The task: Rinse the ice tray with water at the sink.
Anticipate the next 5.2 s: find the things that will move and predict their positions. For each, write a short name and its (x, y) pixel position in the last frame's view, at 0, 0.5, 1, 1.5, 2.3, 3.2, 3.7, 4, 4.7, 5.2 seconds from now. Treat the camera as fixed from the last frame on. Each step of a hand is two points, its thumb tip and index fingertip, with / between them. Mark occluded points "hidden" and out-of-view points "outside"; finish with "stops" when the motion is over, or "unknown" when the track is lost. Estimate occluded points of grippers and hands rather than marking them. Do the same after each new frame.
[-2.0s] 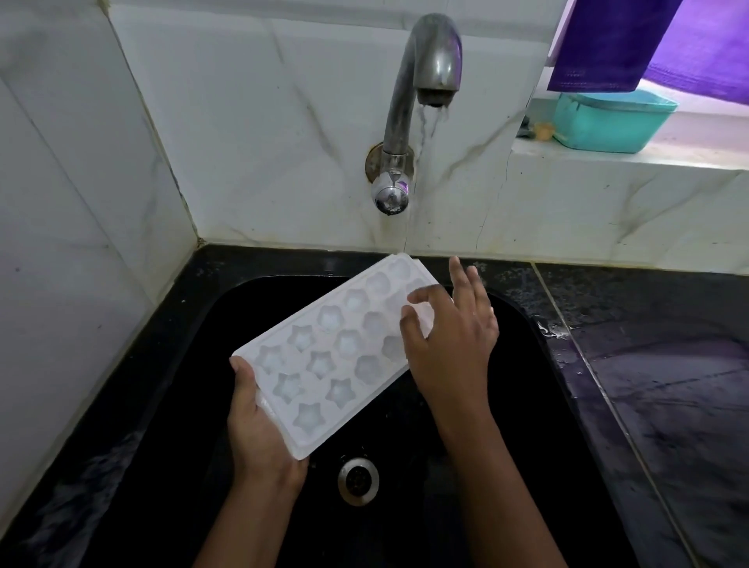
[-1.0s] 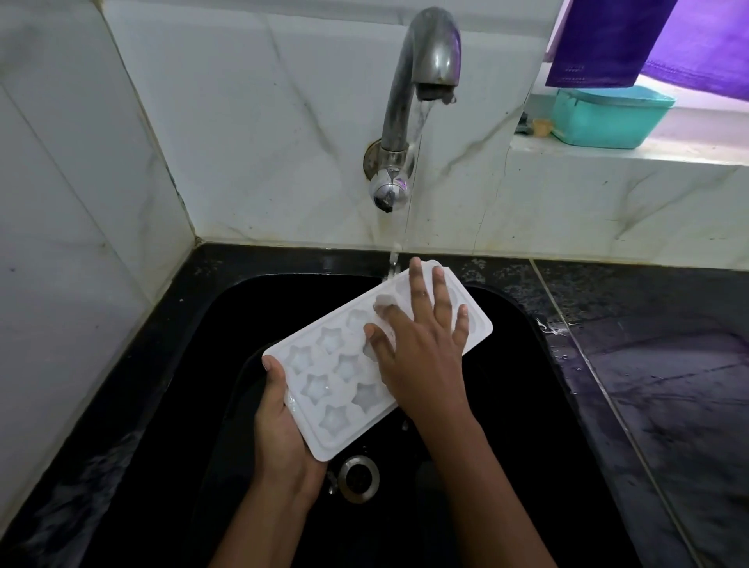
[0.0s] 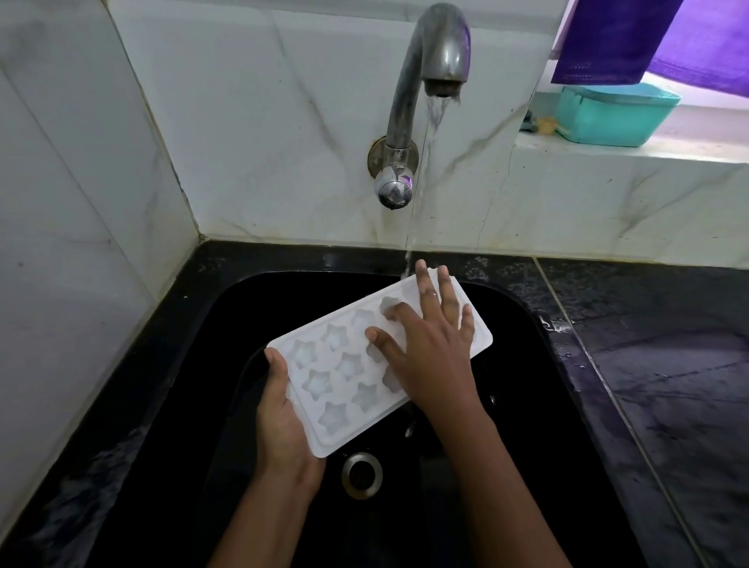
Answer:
white plastic ice tray: (377, 355) (380, 353) (365, 350) (370, 347) (369, 342) (374, 342) (383, 348) (384, 346) (378, 342) (362, 341)
left hand: (273, 345)/(344, 330) (275, 344)/(339, 332) (264, 343)/(336, 326) (267, 345)/(331, 328) (273, 347)/(331, 329) (270, 361)/(328, 337) (282, 356)/(339, 350) (288, 357)/(347, 348) (286, 347)/(333, 345) (262, 352)/(316, 342)
right hand: (369, 325)/(379, 310) (370, 324)/(380, 300) (360, 327)/(370, 298) (408, 305)/(406, 302) (378, 328)/(387, 321) (373, 325)/(386, 313) (385, 329)/(393, 326) (386, 329)/(395, 322) (376, 317)/(390, 321) (367, 331)/(375, 320)

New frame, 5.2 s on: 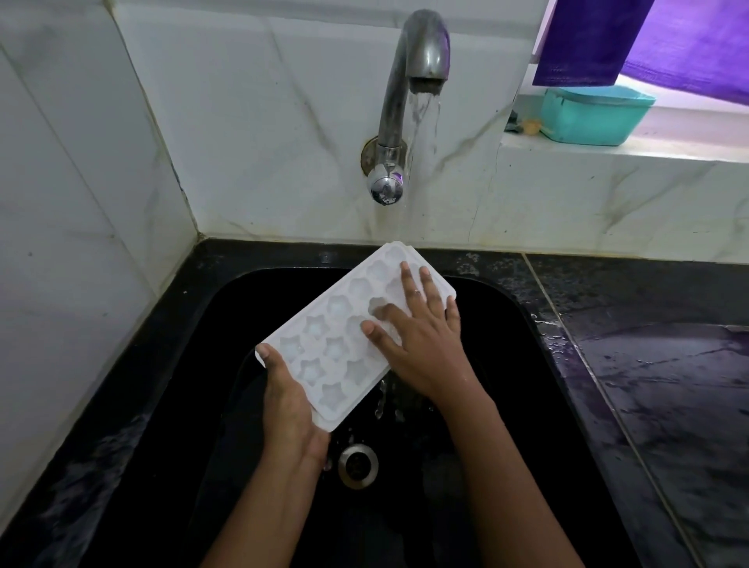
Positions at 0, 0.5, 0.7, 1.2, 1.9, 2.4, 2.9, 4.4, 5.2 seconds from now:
white plastic ice tray: (357, 330) (366, 328) (353, 325) (339, 319) (354, 321) (347, 324) (346, 322) (410, 335) (401, 341)
left hand: (261, 339)/(312, 333) (271, 339)/(327, 333) (255, 345)/(312, 329) (240, 351)/(298, 331) (261, 351)/(313, 328) (258, 353)/(306, 328) (261, 350)/(311, 329) (331, 343)/(344, 329) (326, 344)/(328, 319)
right hand: (360, 319)/(369, 311) (355, 317)/(372, 307) (388, 304)/(384, 308) (368, 324)/(372, 315) (373, 314)/(380, 312) (377, 321)/(380, 322) (368, 323)/(373, 316) (420, 371)/(430, 353) (367, 326)/(375, 314)

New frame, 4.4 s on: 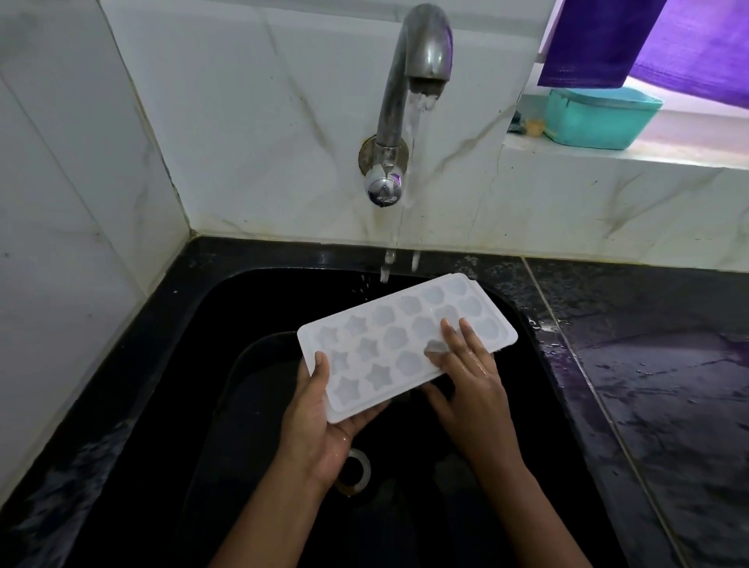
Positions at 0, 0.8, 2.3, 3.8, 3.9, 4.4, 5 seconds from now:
white plastic ice tray: (405, 342) (396, 348) (398, 344) (377, 335) stops
left hand: (323, 350)/(338, 335) (319, 351)/(321, 324) (325, 348)/(326, 320) (309, 342)/(308, 314) (306, 341)/(303, 313) (307, 343)/(305, 317) (307, 345)/(308, 318)
right hand: (415, 380)/(426, 360) (361, 334)/(369, 319) (372, 318)/(378, 318) (361, 345)/(367, 326) (365, 343)/(367, 335) (360, 348)/(372, 325) (361, 348)/(372, 327)

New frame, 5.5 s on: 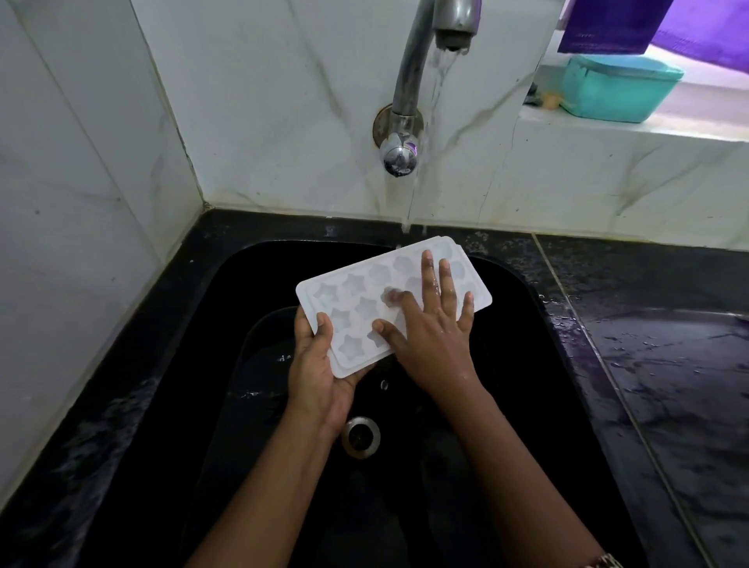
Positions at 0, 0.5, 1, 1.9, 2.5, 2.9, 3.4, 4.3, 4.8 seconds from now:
white plastic ice tray: (392, 302) (389, 305) (381, 301) (364, 290) (373, 294) (376, 295) (369, 295) (416, 315) (424, 320)
left hand: (325, 310)/(324, 286) (322, 309)/(322, 284) (316, 309)/(312, 284) (303, 309)/(300, 285) (312, 314)/(310, 291) (315, 315)/(311, 292) (305, 316)/(303, 292) (350, 324)/(348, 299) (356, 329)/(354, 299)
right hand: (374, 318)/(386, 299) (369, 323)/(377, 297) (390, 310)/(389, 306) (367, 323)/(370, 308) (371, 321)/(383, 315) (374, 319)/(383, 318) (381, 320)/(385, 323) (395, 303)/(392, 295) (370, 323)/(375, 303)

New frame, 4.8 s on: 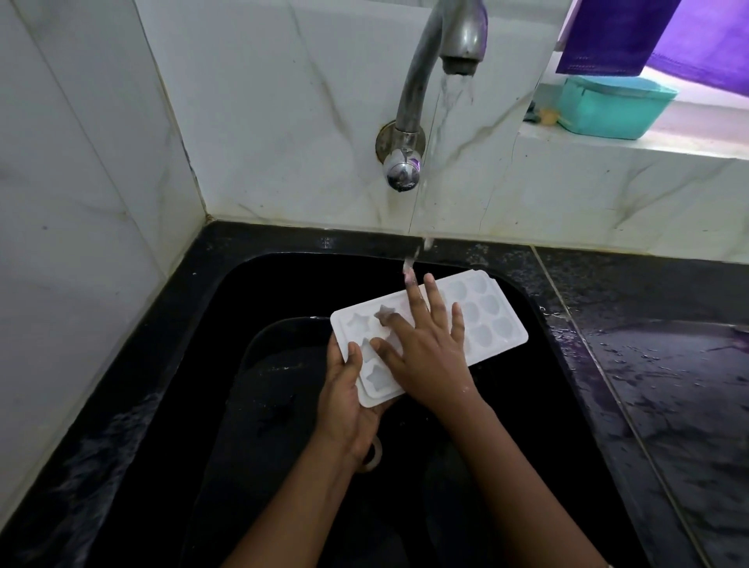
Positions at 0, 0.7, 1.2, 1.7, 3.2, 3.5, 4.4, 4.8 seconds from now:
white plastic ice tray: (427, 334) (437, 331) (447, 324) (439, 330) (414, 305) (418, 307) (421, 311) (410, 309)
left hand: (360, 343)/(358, 312) (366, 336)/(367, 308) (377, 327)/(376, 300) (374, 328)/(372, 301) (354, 319)/(347, 294) (359, 319)/(352, 295) (363, 322)/(354, 296) (351, 321)/(346, 297)
right hand: (374, 337)/(378, 316) (375, 332)/(384, 313) (383, 324)/(399, 303) (378, 329)/(392, 307) (380, 337)/(382, 315) (371, 318)/(383, 318) (379, 327)/(385, 319) (366, 337)/(374, 319)

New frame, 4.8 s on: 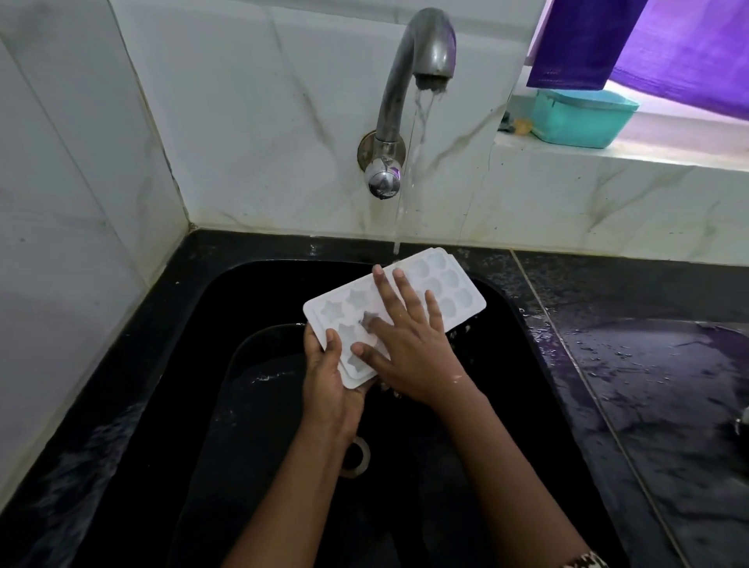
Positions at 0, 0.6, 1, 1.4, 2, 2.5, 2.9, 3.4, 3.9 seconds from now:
white plastic ice tray: (393, 313) (368, 302) (384, 303) (387, 303) (388, 307) (391, 307) (384, 307) (381, 305) (412, 317)
left hand: (336, 327)/(330, 303) (315, 323)/(307, 303) (326, 326)/(319, 304) (328, 326)/(323, 304) (328, 329)/(322, 306) (331, 328)/(326, 306) (328, 329)/(321, 307) (321, 328)/(316, 304) (344, 329)/(341, 307)
right hand: (350, 341)/(358, 324) (404, 324)/(388, 320) (372, 347)/(370, 342) (358, 356)/(370, 342) (365, 353)/(370, 343) (353, 359)/(369, 346) (349, 365)/(362, 347) (358, 359)/(363, 340) (387, 342)/(392, 351)

